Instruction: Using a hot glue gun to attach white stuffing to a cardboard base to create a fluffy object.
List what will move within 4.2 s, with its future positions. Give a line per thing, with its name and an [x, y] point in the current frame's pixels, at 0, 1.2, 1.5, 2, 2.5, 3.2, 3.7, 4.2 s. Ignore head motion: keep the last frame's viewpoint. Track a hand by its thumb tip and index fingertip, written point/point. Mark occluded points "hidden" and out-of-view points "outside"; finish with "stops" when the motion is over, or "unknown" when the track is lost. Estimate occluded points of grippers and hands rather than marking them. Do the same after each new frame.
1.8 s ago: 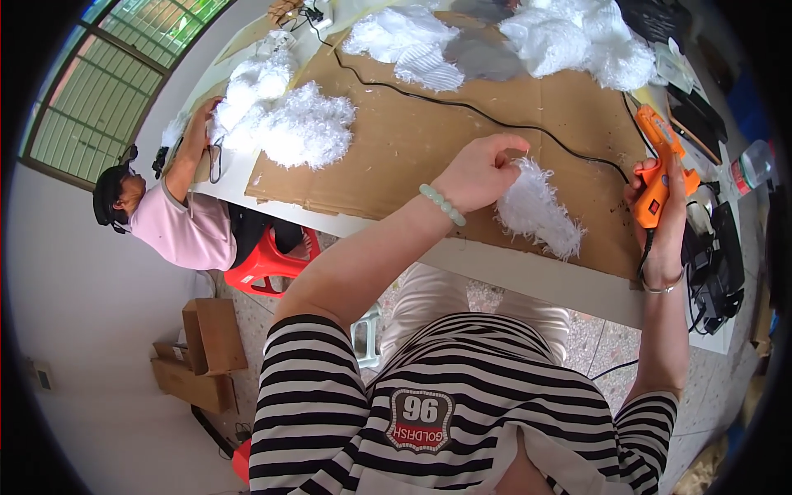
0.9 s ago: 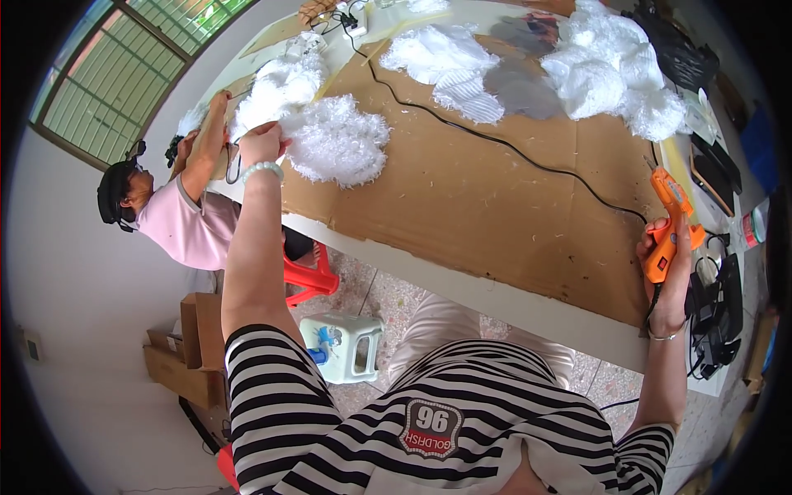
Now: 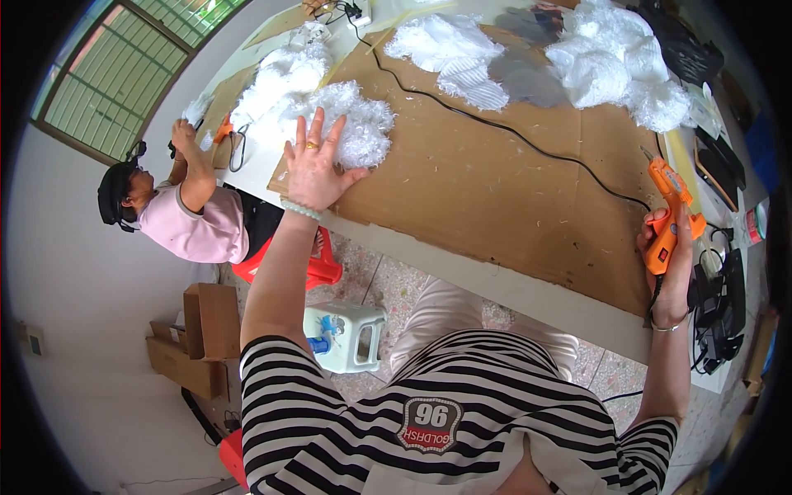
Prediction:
white two-lobed fabric piece with ribbed backing: [471, 84] [471, 84] [470, 89] [523, 120] [540, 210] [531, 213] stops
left hand: [360, 170]/[341, 118] [410, 80]/[413, 72] [443, 89]/[458, 81] [533, 85]/[537, 81] [492, 247]/[519, 237] [631, 439]/[634, 428] [589, 446]/[613, 443] [635, 437]/[641, 429]
right hand: [686, 206]/[662, 214] [682, 208]/[658, 219] [677, 207]/[650, 219] [677, 203]/[654, 214] [676, 198]/[649, 203] [672, 198]/[648, 191] [673, 200]/[648, 206] [674, 201]/[648, 210]

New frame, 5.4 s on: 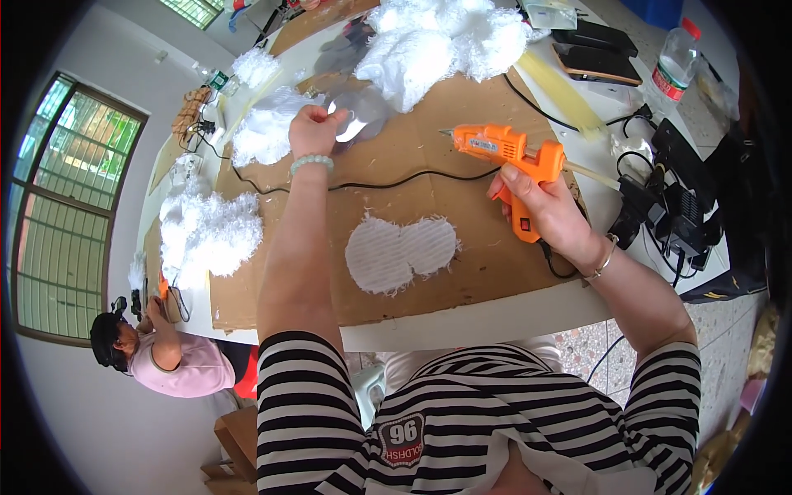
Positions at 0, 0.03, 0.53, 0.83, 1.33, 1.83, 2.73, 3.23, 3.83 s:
thin translucent plastic cutout: [354, 114] [354, 114] [352, 115] [352, 115] [357, 110] [357, 111] [309, 207] [425, 240] hidden
left hand: [347, 115]/[327, 119] [344, 112]/[328, 117] [333, 120]/[330, 118] [334, 138]/[322, 117] [369, 142]/[362, 124] [353, 133]/[353, 129] [320, 154]/[329, 135] [418, 233]/[428, 225] [373, 217]/[381, 210]

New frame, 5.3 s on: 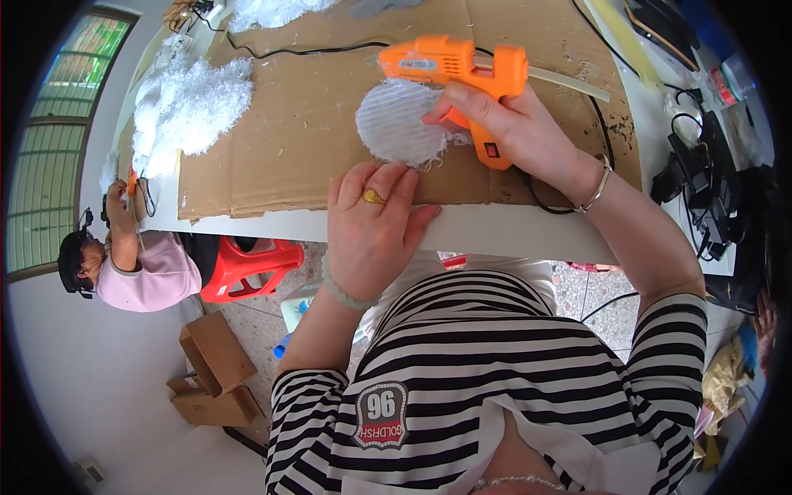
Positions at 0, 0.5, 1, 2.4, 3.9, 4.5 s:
orange hot glue gun: [468, 80] [484, 63] [503, 61] [521, 41] [518, 42] [488, 85]
left hand: [426, 208]/[412, 173] [386, 139]/[371, 113] [396, 161]/[376, 112] [388, 153]/[400, 134] [386, 159]/[396, 137] [404, 172]/[406, 141]
right hand: [456, 84]/[435, 98] [481, 59]/[449, 84] [491, 57]/[465, 78] [508, 32]/[479, 56] [521, 42]/[484, 54] [484, 115]/[483, 108]

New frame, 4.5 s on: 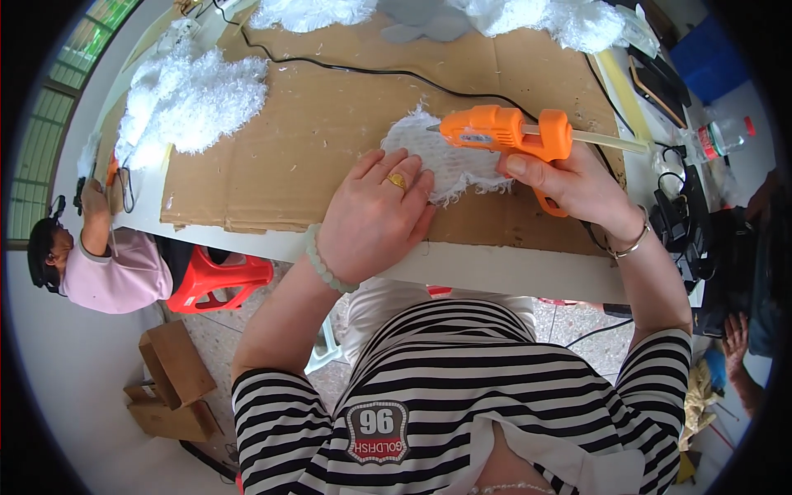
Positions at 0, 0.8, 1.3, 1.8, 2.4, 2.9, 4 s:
orange hot glue gun: [514, 136] [504, 128] [523, 136] [532, 140] [540, 143] [542, 141] [573, 148]
right hand: [509, 164]/[502, 156] [498, 154]/[499, 140] [519, 166]/[526, 152] [528, 171]/[537, 159] [537, 173]/[542, 160] [538, 173]/[546, 161] [569, 177]/[576, 171]

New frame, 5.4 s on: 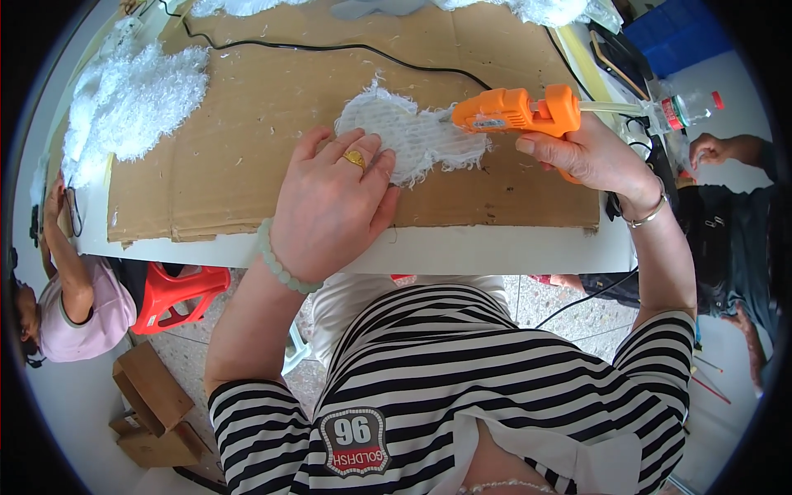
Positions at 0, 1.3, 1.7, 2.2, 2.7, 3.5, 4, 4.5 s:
orange hot glue gun: [522, 114] [533, 116] [502, 106] [525, 80] [506, 95] stops
white two-lobed fabric piece with ribbed backing: [410, 134] [411, 136] [410, 136] [413, 133] [400, 134] [392, 144] [405, 143] [408, 144]
left hand: [383, 188]/[387, 158] [384, 186]/[387, 159] [385, 189]/[387, 161] [378, 189]/[392, 159] [356, 104]/[361, 91] [367, 103]/[369, 101] [387, 120]/[395, 96] [392, 162]/[414, 137]
right hand: [518, 146]/[521, 136] [530, 149]/[532, 137] [501, 141]/[505, 128] [537, 75]/[491, 110] [509, 86]/[467, 109] [501, 88]/[464, 103] stops

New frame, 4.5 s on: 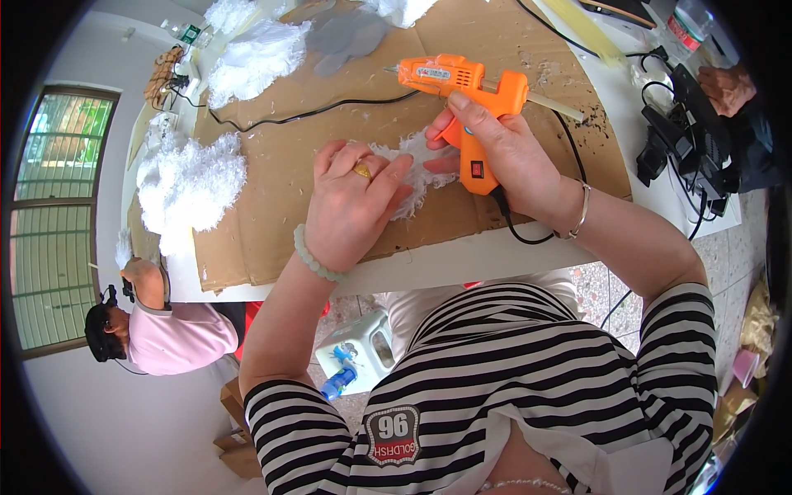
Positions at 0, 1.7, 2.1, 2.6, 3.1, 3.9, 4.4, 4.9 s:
orange hot glue gun: [470, 99] [515, 79] [522, 69] [519, 67] [570, 110] [537, 135] [537, 149] [522, 155]
white two-lobed fabric piece with ribbed backing: [406, 173] [432, 154] [420, 163] [418, 167] [406, 164] stops
left hand: [400, 192]/[405, 168] [440, 177]/[442, 146] [417, 161]/[392, 122] [408, 179]/[388, 154] [435, 230]/[434, 198] [444, 235]/[437, 202] [446, 236]/[437, 203] [445, 236]/[438, 211]
right hand: [456, 94]/[436, 122] [504, 70]/[475, 96] [510, 61]/[480, 82] [509, 61]/[478, 81] [583, 127]/[549, 124] [528, 168]/[534, 158] [534, 184]/[542, 174] [517, 192]/[527, 180]

